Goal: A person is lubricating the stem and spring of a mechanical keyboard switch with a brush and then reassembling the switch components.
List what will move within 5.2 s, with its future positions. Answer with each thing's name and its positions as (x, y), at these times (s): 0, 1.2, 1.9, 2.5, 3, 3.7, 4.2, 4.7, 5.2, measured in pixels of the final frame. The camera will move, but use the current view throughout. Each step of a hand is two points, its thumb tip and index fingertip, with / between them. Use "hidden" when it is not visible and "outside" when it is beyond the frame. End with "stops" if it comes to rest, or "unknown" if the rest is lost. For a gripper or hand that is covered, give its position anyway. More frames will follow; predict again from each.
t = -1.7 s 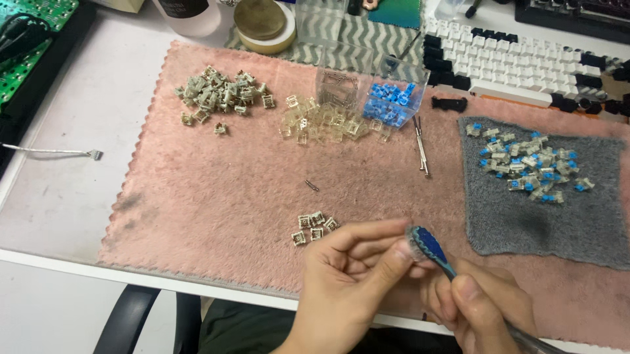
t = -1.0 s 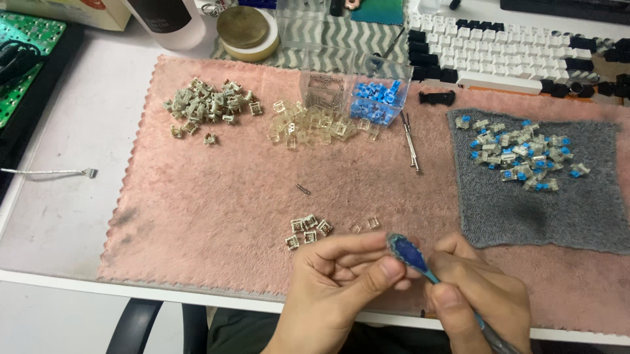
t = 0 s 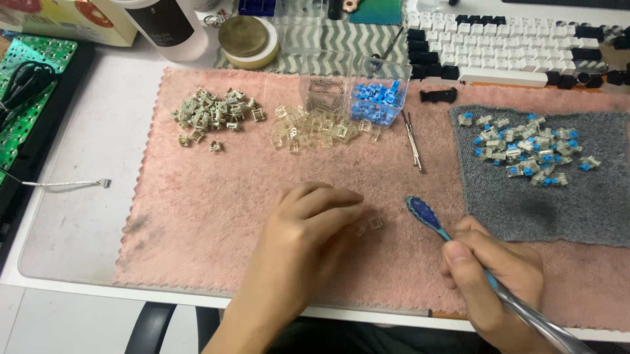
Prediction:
blue and grey toothbrush: (482, 271) (491, 259) (479, 259) (454, 297) (471, 290) (468, 291) (475, 296) (470, 294) (459, 293)
right hand: (455, 245)/(450, 282) (467, 230)/(458, 270) (457, 231)/(449, 269) (429, 285)/(420, 308) (416, 266)/(447, 300) (415, 270)/(449, 303) (430, 278)/(445, 309) (423, 273)/(440, 305) (411, 273)/(430, 305)

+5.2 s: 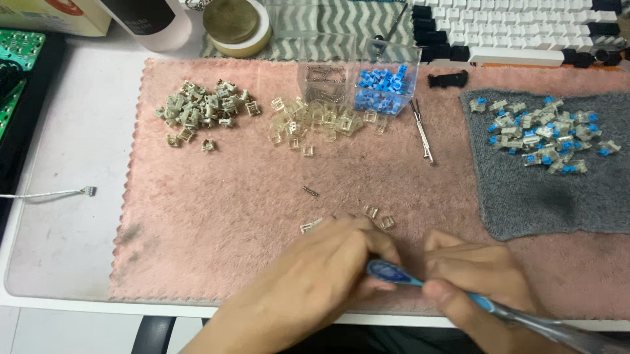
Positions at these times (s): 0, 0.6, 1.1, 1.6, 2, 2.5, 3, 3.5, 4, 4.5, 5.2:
blue and grey toothbrush: (484, 304) (495, 295) (487, 303) (494, 292) (496, 294) (498, 291) (532, 262) (535, 269) (532, 273) (534, 272) (524, 269)
clear switch top housing: (372, 256) (372, 251) (380, 256) (386, 260) (392, 251) (399, 239) hidden hidden hidden hidden hidden
left hand: (394, 288)/(390, 265) (368, 251)/(369, 246) (378, 269)/(392, 233) (375, 267)/(390, 234) (376, 267)/(391, 237) (372, 248)/(379, 238) (382, 203)/(394, 195) (385, 199)/(401, 189) (399, 223)/(401, 212) (403, 237)/(404, 203) (312, 155)/(311, 149)
right hand: (430, 284)/(450, 315) (451, 269)/(464, 309) (430, 277)/(455, 314) (438, 262)/(472, 306) (439, 268)/(468, 310) (445, 252)/(447, 307) (486, 219)/(477, 268) (480, 224)/(482, 276) (476, 225)/(478, 274) (476, 225)/(481, 275) (473, 224)/(476, 273)

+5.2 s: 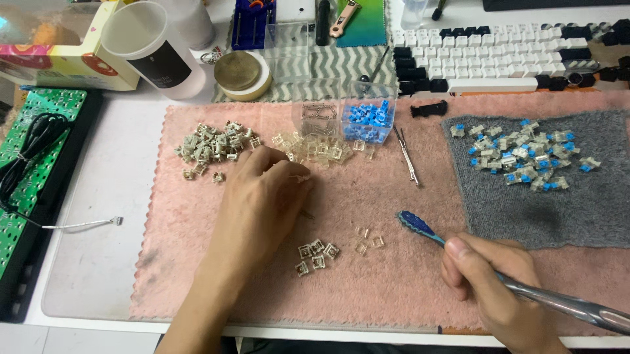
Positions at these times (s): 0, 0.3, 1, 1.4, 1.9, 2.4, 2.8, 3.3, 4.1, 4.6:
blue and grey toothbrush: (507, 282) (508, 283) (510, 285) (508, 284) (494, 316) (509, 307) (502, 303) (508, 295) (530, 315) (508, 317)
left hand: (306, 182)/(305, 177) (329, 195)/(328, 181) (354, 206)/(368, 192) (304, 182)/(301, 177) (395, 297)/(403, 224) (400, 320)/(393, 243) (414, 310)/(398, 237) (418, 293)/(407, 223) (430, 275)/(421, 249) (422, 274)/(426, 244)
right hand: (456, 240)/(464, 288) (454, 241)/(465, 289) (456, 244)/(466, 292) (457, 242)/(465, 289) (449, 301)/(457, 323) (446, 299)/(480, 329) (447, 291)/(492, 321) (452, 281)/(494, 317) (491, 284)/(484, 333) (479, 287)/(473, 337)

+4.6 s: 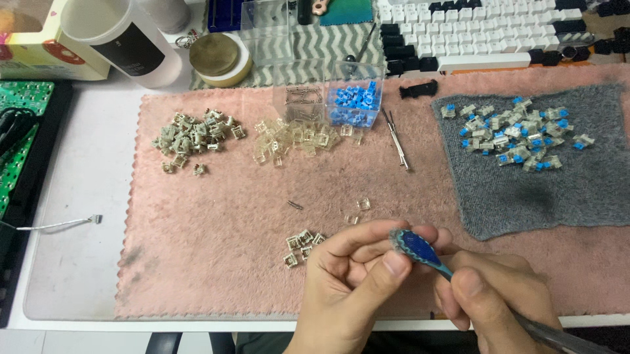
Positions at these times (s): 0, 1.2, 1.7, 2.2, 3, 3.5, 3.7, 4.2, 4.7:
blue and grey toothbrush: (494, 305) (497, 245) (511, 228) (508, 214) (505, 205) stops
clear switch top housing: (396, 243) hidden hidden (384, 227) stops
small metal spring: hidden hidden hidden hidden (301, 206) (325, 209) stops
left hand: (407, 262)/(412, 230) (374, 249)/(382, 217) (368, 235)/(368, 222) (270, 208)/(271, 197) (273, 208)/(265, 209) (279, 212)/(278, 212) (282, 213)/(282, 208) (259, 192)/(257, 191) (264, 195)/(267, 191)
right hand: (465, 274)/(460, 323) (458, 206)/(450, 182) (472, 201)/(464, 173) (518, 188)/(470, 171) (295, 211)/(296, 204) (323, 208)/(319, 203) (331, 212)/(318, 200) (299, 98)/(282, 92) (311, 102)/(322, 103)

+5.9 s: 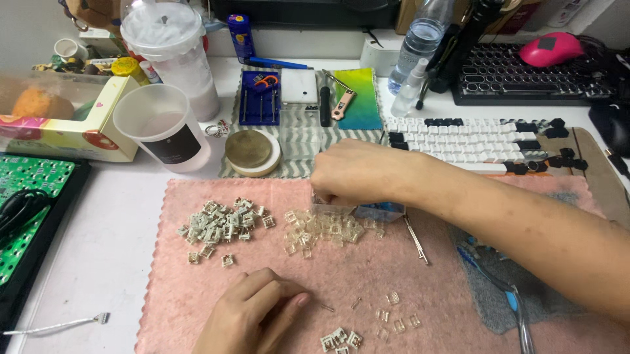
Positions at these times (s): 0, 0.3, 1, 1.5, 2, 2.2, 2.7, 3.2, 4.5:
left hand: (303, 300)/(304, 297) (304, 300)/(305, 297) (305, 299)/(304, 297) (305, 297)/(299, 299) (304, 298)/(297, 302) (303, 297)/(296, 302) (305, 298)/(300, 298) (305, 298)/(302, 299) (348, 317)/(349, 303)
right hand: (353, 187)/(353, 188) (344, 182)/(347, 186) (344, 192)/(348, 190) (337, 191)/(347, 191) (337, 186)/(336, 183) (337, 197)/(329, 189) (346, 206)/(351, 190) (352, 182)/(349, 181) (362, 318)/(361, 313)

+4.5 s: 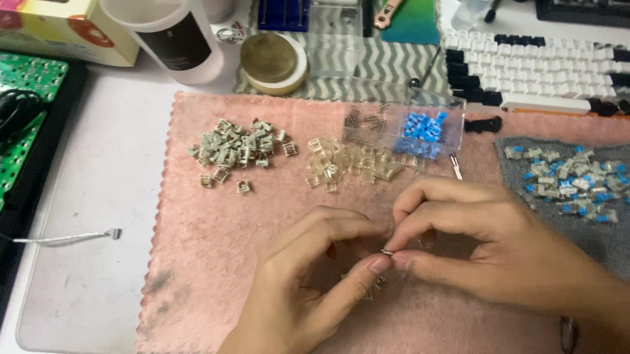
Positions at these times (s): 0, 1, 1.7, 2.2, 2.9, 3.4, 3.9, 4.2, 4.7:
small metal spring: (387, 252) (373, 236) (374, 235) (374, 235) (374, 235) (374, 235) (374, 235) (374, 235) hidden
tangled bunch of metal springs: hidden hidden hidden hidden hidden hidden hidden (370, 120) (344, 219)
left hand: (382, 260)/(384, 245) (358, 231)/(358, 224) (343, 223)/(345, 214) (345, 228)/(352, 219) (346, 231)/(353, 222) (348, 232)/(354, 224) (348, 233)/(355, 225) (340, 229)/(345, 214) (343, 245)/(335, 206)
right hand: (394, 262)/(393, 256) (388, 239)/(379, 227) (378, 125)/(371, 119) (378, 115)/(383, 117) (390, 113)/(392, 113) (392, 115)/(389, 118) (379, 117)/(387, 119) (368, 113)/(366, 112) (373, 217)/(360, 207)

